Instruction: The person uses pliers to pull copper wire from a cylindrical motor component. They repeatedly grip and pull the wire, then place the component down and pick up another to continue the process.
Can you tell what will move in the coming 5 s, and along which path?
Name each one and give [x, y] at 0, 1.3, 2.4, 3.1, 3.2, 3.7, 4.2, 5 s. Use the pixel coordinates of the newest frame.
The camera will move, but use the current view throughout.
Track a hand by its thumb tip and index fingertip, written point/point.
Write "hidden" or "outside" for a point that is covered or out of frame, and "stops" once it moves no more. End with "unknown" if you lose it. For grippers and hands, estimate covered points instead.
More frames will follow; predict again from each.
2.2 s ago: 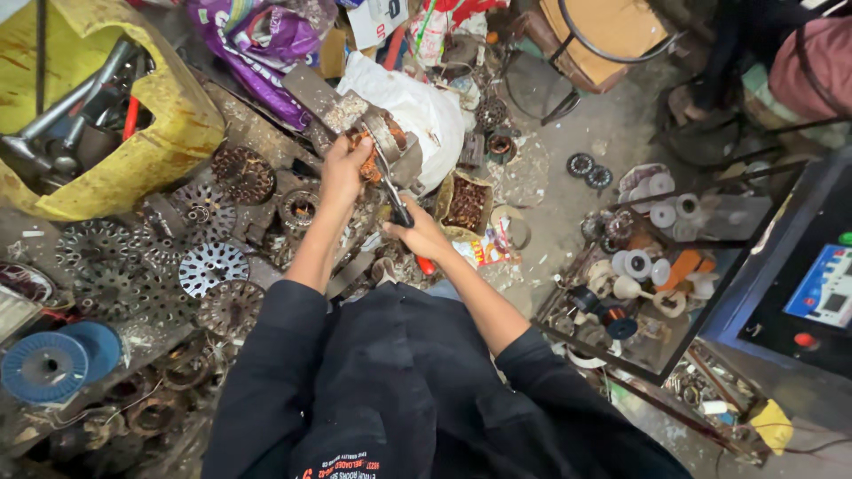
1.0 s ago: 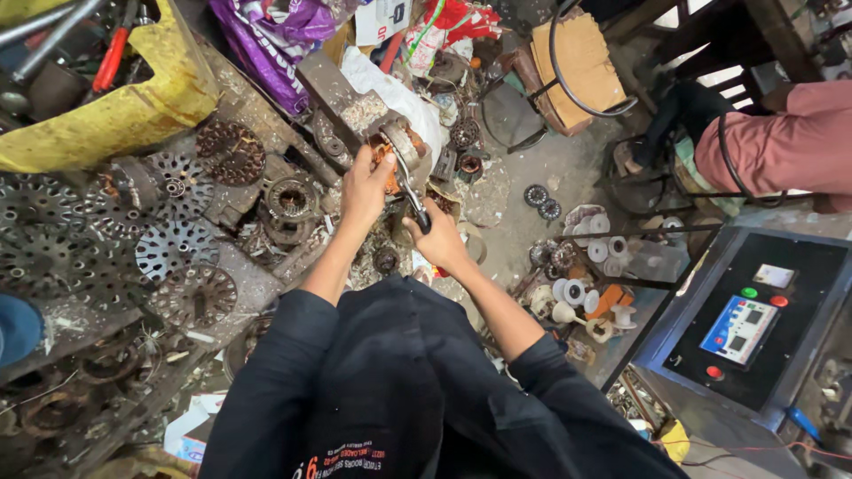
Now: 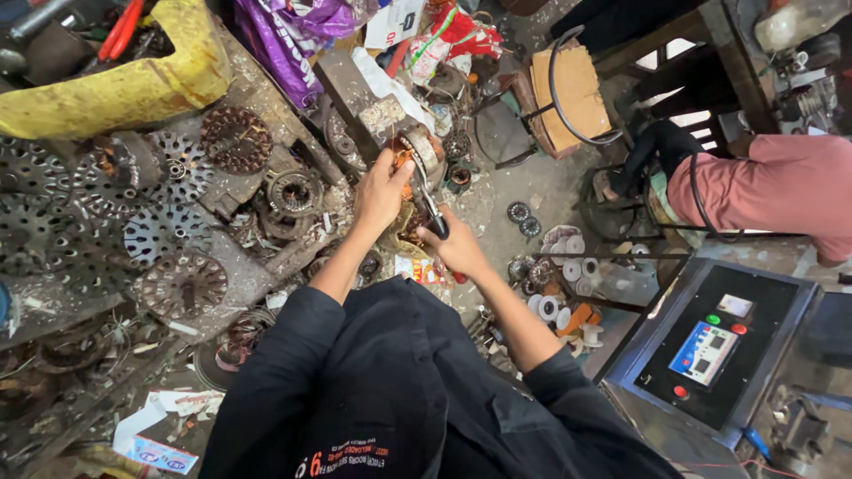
red and black handled cutting pliers: [430, 206] [433, 209] [466, 122] [453, 115] [470, 116] [454, 208] [425, 238] [473, 221]
cylindrical motor stator: [417, 150] [419, 150] [435, 149] [417, 155] stops
copper wire bundle: [401, 169] [402, 165] [368, 170] [253, 250] [250, 262] [235, 437] outside hidden
left hand: [410, 163]/[394, 169] [410, 167]/[394, 170] [376, 178]/[372, 182] [246, 247]/[251, 240] [241, 261]/[250, 252] [210, 457]/[217, 439] outside [300, 227]/[292, 216]
right hand: [420, 232]/[432, 214] [420, 228]/[431, 219] [444, 151]/[464, 138] [429, 143]/[449, 127] [441, 144]/[461, 121] [433, 239]/[437, 206] [401, 264]/[396, 229] [452, 246]/[455, 227]

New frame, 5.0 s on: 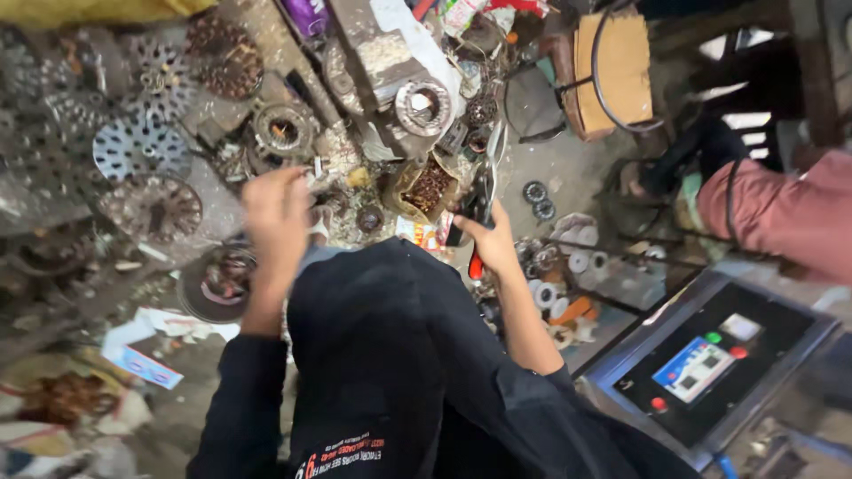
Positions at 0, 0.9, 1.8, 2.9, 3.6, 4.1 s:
red and black handled cutting pliers: [483, 197] [431, 183] [497, 290] [480, 307] hidden hidden
cylindrical motor stator: [422, 105] [422, 105] [434, 165] [293, 164] [318, 156] [301, 125]
left hand: [305, 181]/[298, 168] [400, 133]/[397, 129] [454, 179]/[448, 159] [308, 192]/[298, 173] [329, 182]/[332, 167] [306, 150]/[309, 138]
right hand: [458, 220]/[464, 201] [420, 208]/[410, 192] [478, 298]/[499, 274] [459, 301]/[460, 301] [453, 326]/[454, 328] [451, 326]/[453, 327]

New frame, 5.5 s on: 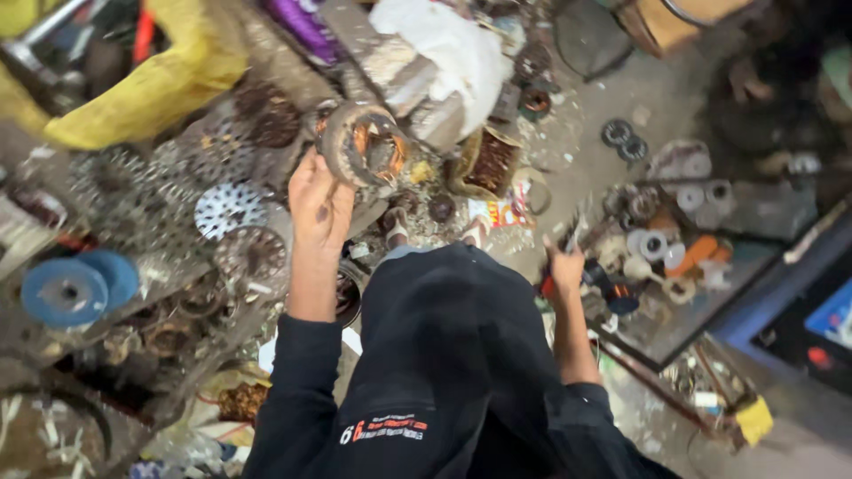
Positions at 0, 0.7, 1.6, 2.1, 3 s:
red and black handled cutting pliers: [566, 253] [591, 179] [586, 191] [589, 220] [597, 219]
motor stator with copper windings: [363, 144] [529, 187] [436, 105] [438, 103] [434, 81]
left hand: [322, 159]/[334, 134] [525, 220]/[499, 144] [466, 124]/[431, 74] [464, 100]/[447, 75] [441, 89]/[426, 88]
right hand: [539, 240]/[549, 239] [541, 215]/[558, 173] [556, 202]/[564, 186] [568, 213]/[573, 208] [574, 216]/[575, 213]

